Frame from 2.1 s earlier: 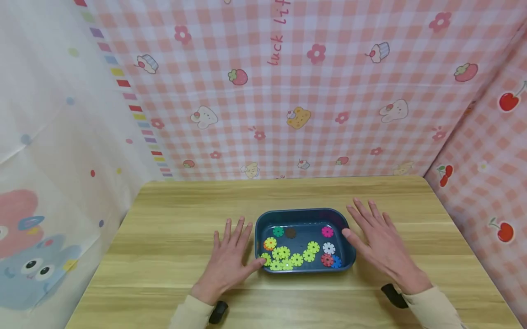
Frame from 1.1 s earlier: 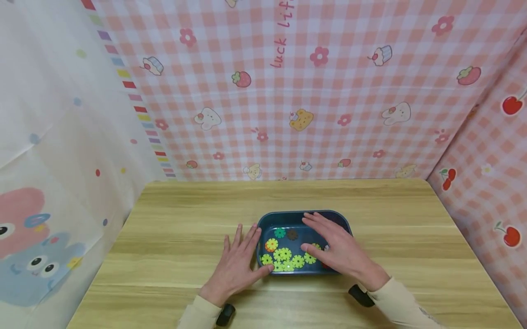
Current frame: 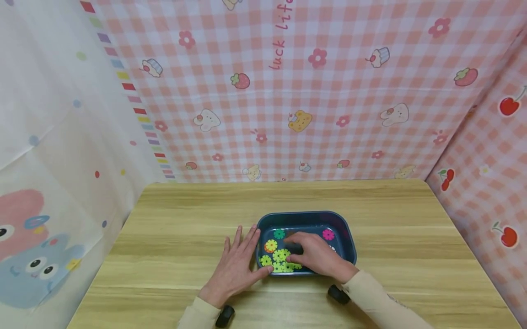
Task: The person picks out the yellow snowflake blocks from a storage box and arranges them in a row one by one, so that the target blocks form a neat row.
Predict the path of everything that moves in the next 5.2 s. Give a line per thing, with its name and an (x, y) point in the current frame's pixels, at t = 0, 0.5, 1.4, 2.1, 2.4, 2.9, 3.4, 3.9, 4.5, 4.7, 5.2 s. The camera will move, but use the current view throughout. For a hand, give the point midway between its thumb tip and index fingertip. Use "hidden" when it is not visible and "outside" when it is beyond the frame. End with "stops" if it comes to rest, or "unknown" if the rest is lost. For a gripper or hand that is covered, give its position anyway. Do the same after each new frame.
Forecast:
yellow snowflake block: (284, 255) (284, 255) (285, 254) (295, 247) (300, 252) (307, 267) (309, 284) (309, 298) (306, 306) (305, 308) (302, 309)
right hand: (281, 246) (278, 248) (279, 250) (288, 245) (292, 249) (299, 264) (302, 281) (301, 296) (299, 303) (297, 305) (294, 306)

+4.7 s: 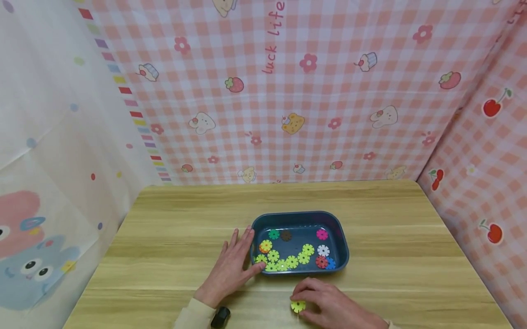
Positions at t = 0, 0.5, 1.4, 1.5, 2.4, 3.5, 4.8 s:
yellow snowflake block: (298, 305) (295, 306) (272, 308) stops
right hand: (291, 303) (288, 304) (265, 304) (263, 304) (266, 299) (268, 236) (264, 242)

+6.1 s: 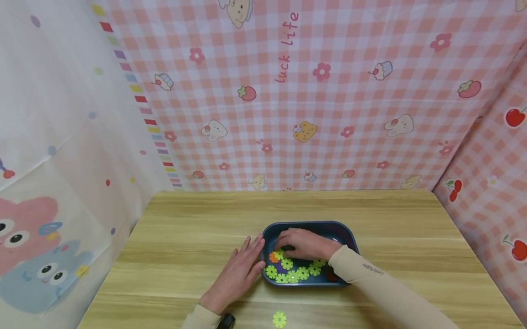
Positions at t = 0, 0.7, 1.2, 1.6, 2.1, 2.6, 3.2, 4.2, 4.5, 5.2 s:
yellow snowflake block: (278, 255) (279, 255) (281, 249) (286, 246) (292, 253) (297, 270) (300, 291) (299, 314) (298, 318) (296, 320)
right hand: (276, 249) (274, 252) (276, 248) (282, 245) (288, 251) (293, 267) (296, 289) (295, 311) (293, 314) (292, 315)

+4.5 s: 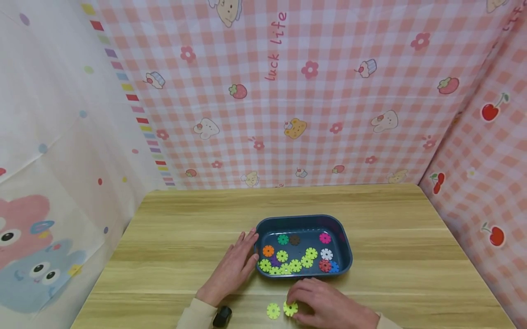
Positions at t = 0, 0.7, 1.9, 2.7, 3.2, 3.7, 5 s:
right hand: (286, 305) (285, 306) (288, 295) (272, 258) (267, 257) (263, 261) (265, 263)

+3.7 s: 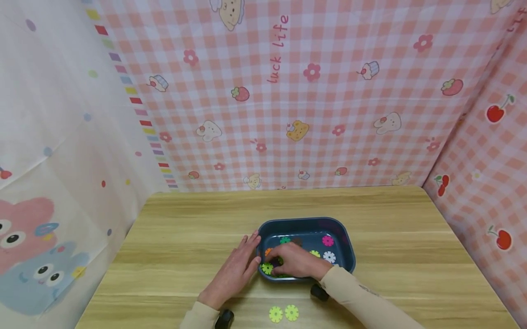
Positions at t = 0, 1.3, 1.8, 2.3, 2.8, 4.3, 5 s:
yellow snowflake block: (268, 269) (273, 271) (280, 268) (286, 266) (289, 266) (301, 268) (306, 294)
right hand: (265, 264) (268, 265) (274, 266) (281, 263) (283, 265) (295, 266) (299, 290)

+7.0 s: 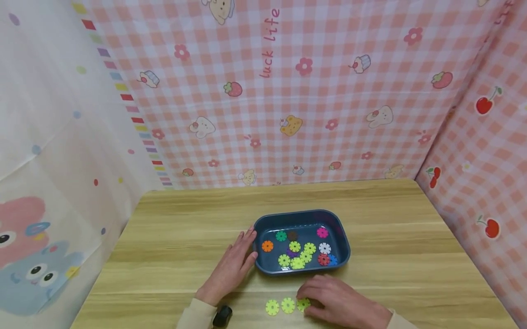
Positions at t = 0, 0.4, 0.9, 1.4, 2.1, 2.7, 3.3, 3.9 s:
right hand: (296, 299) (302, 270) (299, 246) (297, 241) (291, 242) stops

